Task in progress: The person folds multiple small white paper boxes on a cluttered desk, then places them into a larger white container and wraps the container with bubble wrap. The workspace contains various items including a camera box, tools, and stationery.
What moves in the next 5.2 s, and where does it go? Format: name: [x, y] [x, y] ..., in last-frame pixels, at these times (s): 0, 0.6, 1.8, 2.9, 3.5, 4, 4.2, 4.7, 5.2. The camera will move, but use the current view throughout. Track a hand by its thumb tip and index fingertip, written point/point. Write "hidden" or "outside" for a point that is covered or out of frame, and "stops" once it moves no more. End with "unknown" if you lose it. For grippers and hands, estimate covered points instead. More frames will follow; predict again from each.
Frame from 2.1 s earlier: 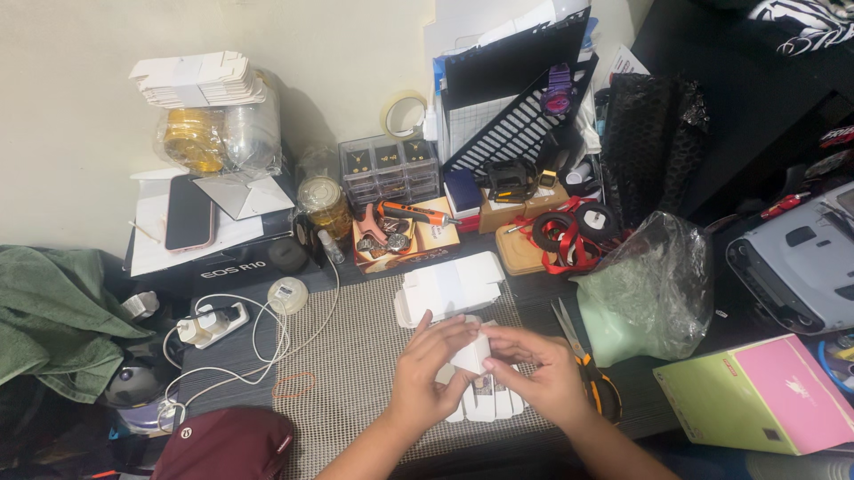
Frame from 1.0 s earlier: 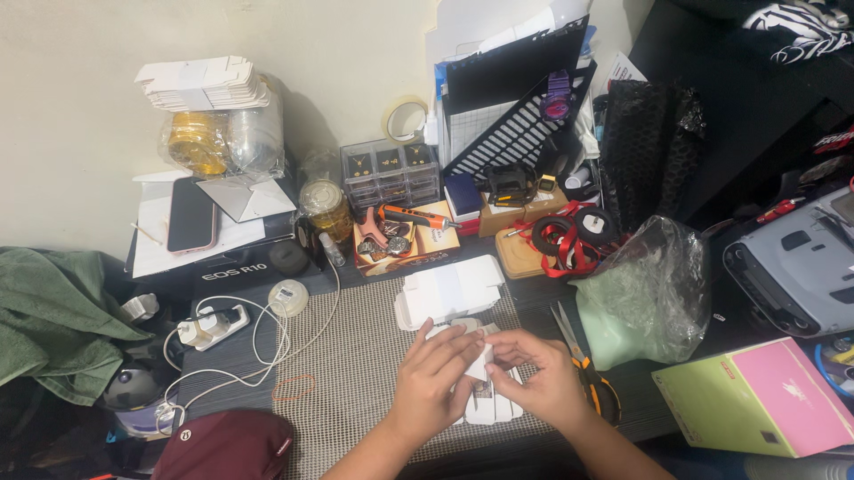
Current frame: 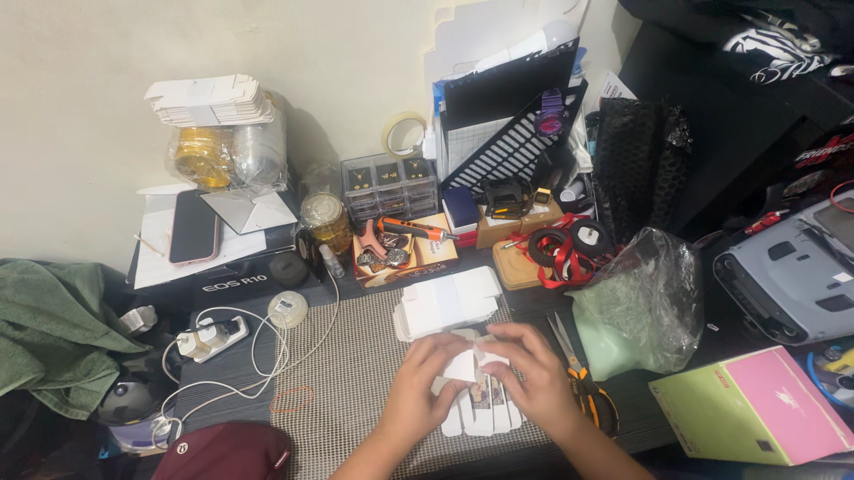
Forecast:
left hand: [464, 385]/[464, 343] [466, 393]/[461, 357] [465, 377]/[464, 339] [461, 382]/[459, 340] [467, 386]/[459, 338] [459, 378]/[458, 352] [464, 371]/[454, 353] [459, 364]/[446, 352] [460, 371]/[450, 349]
right hand: [489, 366]/[486, 345] [508, 349]/[512, 342] [475, 368]/[474, 335] [480, 364]/[477, 344] [476, 381]/[481, 364] [482, 366]/[487, 333] [466, 384]/[462, 351] [461, 381]/[456, 359] [469, 378]/[462, 350]

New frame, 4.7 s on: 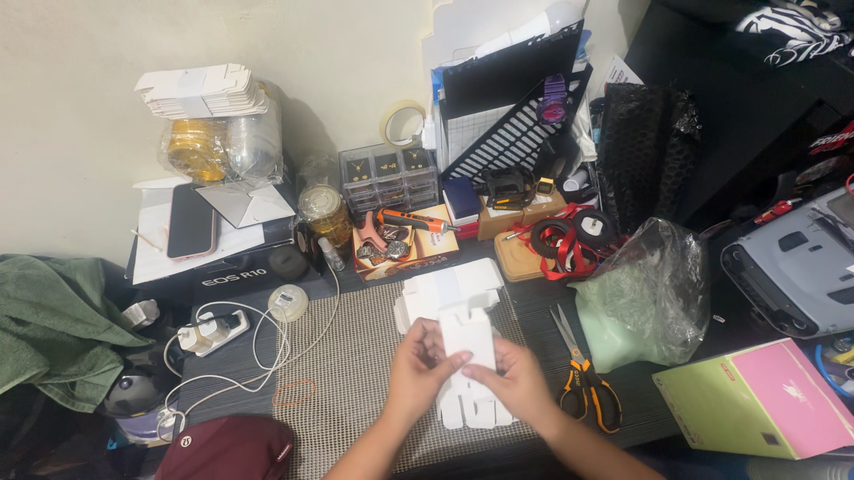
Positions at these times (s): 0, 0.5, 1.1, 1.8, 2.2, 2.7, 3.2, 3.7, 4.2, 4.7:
small white paper box: [468, 349] [471, 355] [434, 384] [449, 379] hidden hidden hidden hidden hidden hidden
loose stack of flat white boxes: [478, 405] [478, 405] [475, 375] [473, 371] [458, 367] [462, 364] [463, 368] [461, 376] [457, 374] [460, 365]
left hand: [464, 354]/[451, 342] [465, 362]/[455, 339] [428, 384]/[421, 375] [443, 384]/[420, 353] [445, 367]/[445, 355] [452, 355]/[456, 334] [446, 361]/[457, 354] [433, 366]/[443, 355] [429, 363]/[437, 350] [431, 351]/[440, 330]
right hand: [466, 371]/[461, 350] [474, 368]/[467, 340] [470, 368]/[472, 352] [462, 393]/[464, 354] [463, 382]/[464, 347] [464, 372]/[461, 357] [465, 371]/[469, 378] [471, 395]/[496, 336] [473, 381]/[483, 332] [490, 361]/[494, 335]

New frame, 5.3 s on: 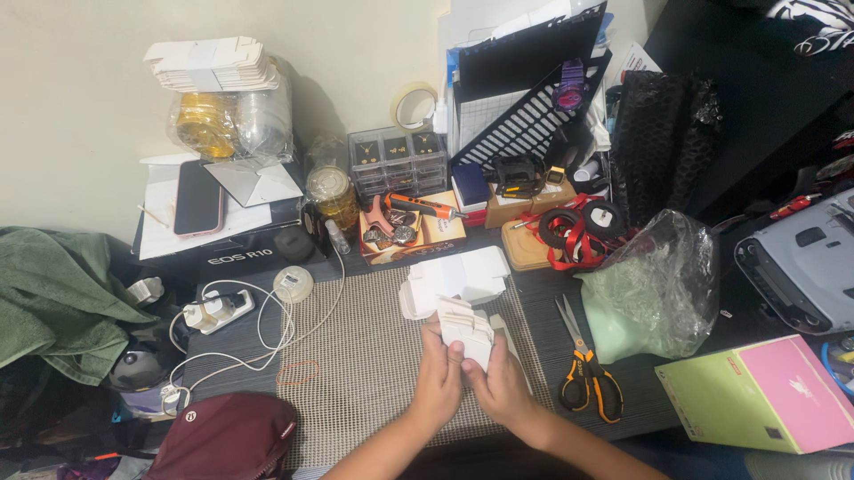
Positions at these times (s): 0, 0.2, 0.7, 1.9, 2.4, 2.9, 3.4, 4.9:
loose stack of flat white boxes: [467, 336] [469, 339] [465, 337] [454, 352] [462, 347] [460, 348] [472, 367] [475, 362]
left hand: [457, 340]/[454, 319] [456, 338]/[450, 322] [452, 336]/[454, 312] [417, 338]/[426, 320] [447, 344]/[443, 319] [462, 358]/[423, 308] [462, 376]/[456, 366] [457, 365]/[457, 360]
right hand: [466, 361]/[481, 331] [471, 357]/[482, 332] [469, 357]/[485, 318] [484, 368]/[500, 337] [481, 351]/[484, 324] [483, 360]/[482, 346] [480, 378]/[488, 352] [487, 363]/[481, 350]

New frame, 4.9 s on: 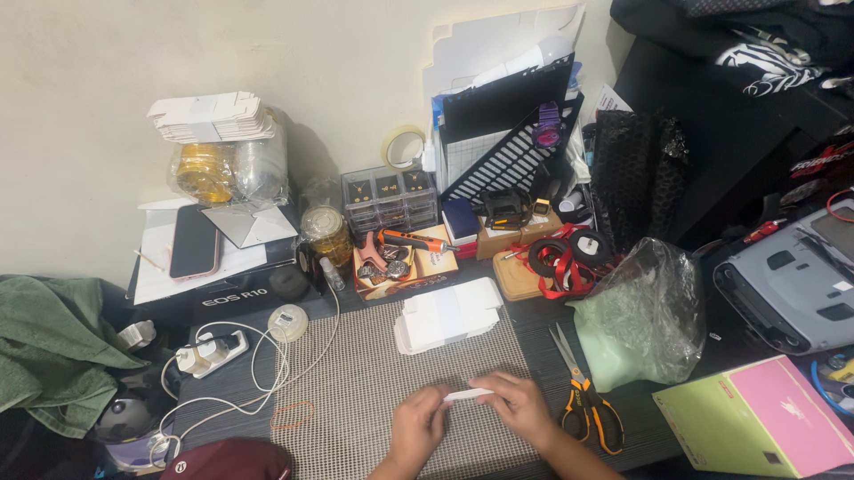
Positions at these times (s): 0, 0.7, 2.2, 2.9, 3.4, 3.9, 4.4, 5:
loose stack of flat white boxes: [467, 395] [470, 380] [448, 390] [446, 390] [435, 401] stops
orange and black scissors: [580, 387] [580, 387] [539, 405] [471, 394] stops
left hand: [449, 399]/[449, 393] [443, 382]/[440, 378] [430, 393]/[431, 385] [432, 398]/[412, 383] [416, 374]/[399, 367] [408, 321]/[384, 315] [423, 335]/[399, 316] [424, 338]/[413, 312]
right hand: [479, 395]/[473, 382] [491, 390]/[502, 350] [557, 447]/[556, 410] [492, 424]/[483, 392] [486, 417]/[482, 393] [484, 318]/[502, 290] [479, 315]/[497, 289] [481, 332]/[492, 293]

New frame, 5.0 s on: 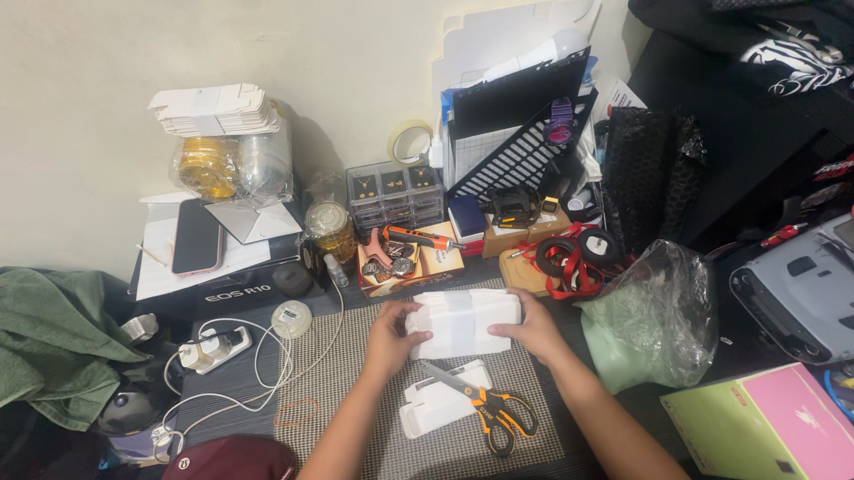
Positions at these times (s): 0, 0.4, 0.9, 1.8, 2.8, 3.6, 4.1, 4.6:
left hand: [433, 336]/[422, 309] [425, 333]/[407, 284] [425, 309]/[422, 287] [476, 343]/[425, 277] [403, 307]/[399, 283] [414, 327]/[407, 307] [424, 321]/[406, 290] [460, 354]/[435, 287]
right hand: [492, 331]/[503, 291] [485, 328]/[506, 288] [482, 304]/[491, 277] [463, 317]/[467, 279] [510, 302]/[500, 281] [481, 306]/[491, 275] [464, 305]/[477, 278] [445, 322]/[447, 284]

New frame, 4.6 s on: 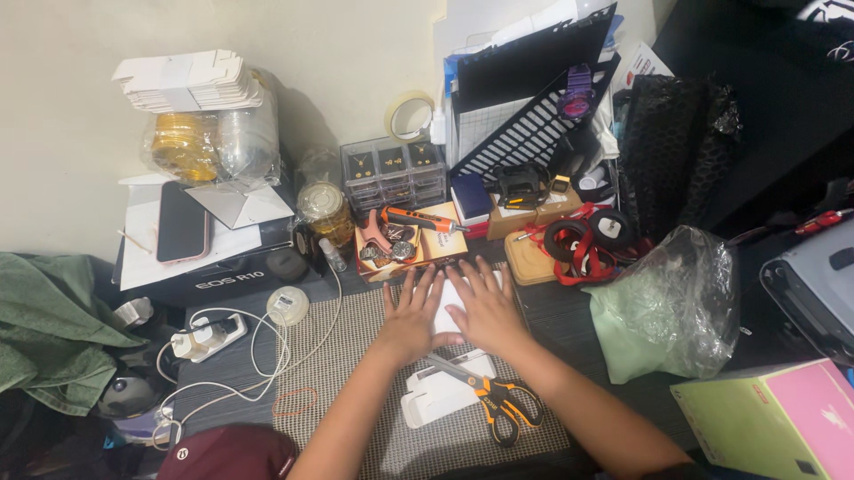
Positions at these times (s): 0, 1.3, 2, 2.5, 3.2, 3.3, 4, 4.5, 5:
left hand: [464, 343]/[438, 273] [436, 325]/[407, 295] [428, 335]/[410, 292] [442, 322]/[424, 277] [421, 333]/[440, 325] [413, 325]/[422, 307] [420, 345]/[393, 268] [416, 344]/[390, 273] [428, 332]/[402, 296]
right hand: [448, 309]/[451, 269] [485, 308]/[502, 267] [485, 315]/[507, 267] [482, 308]/[494, 268] [500, 293]/[484, 282] [500, 303]/[486, 281] [488, 301]/[487, 262] [472, 338]/[473, 266] [457, 324]/[459, 281]

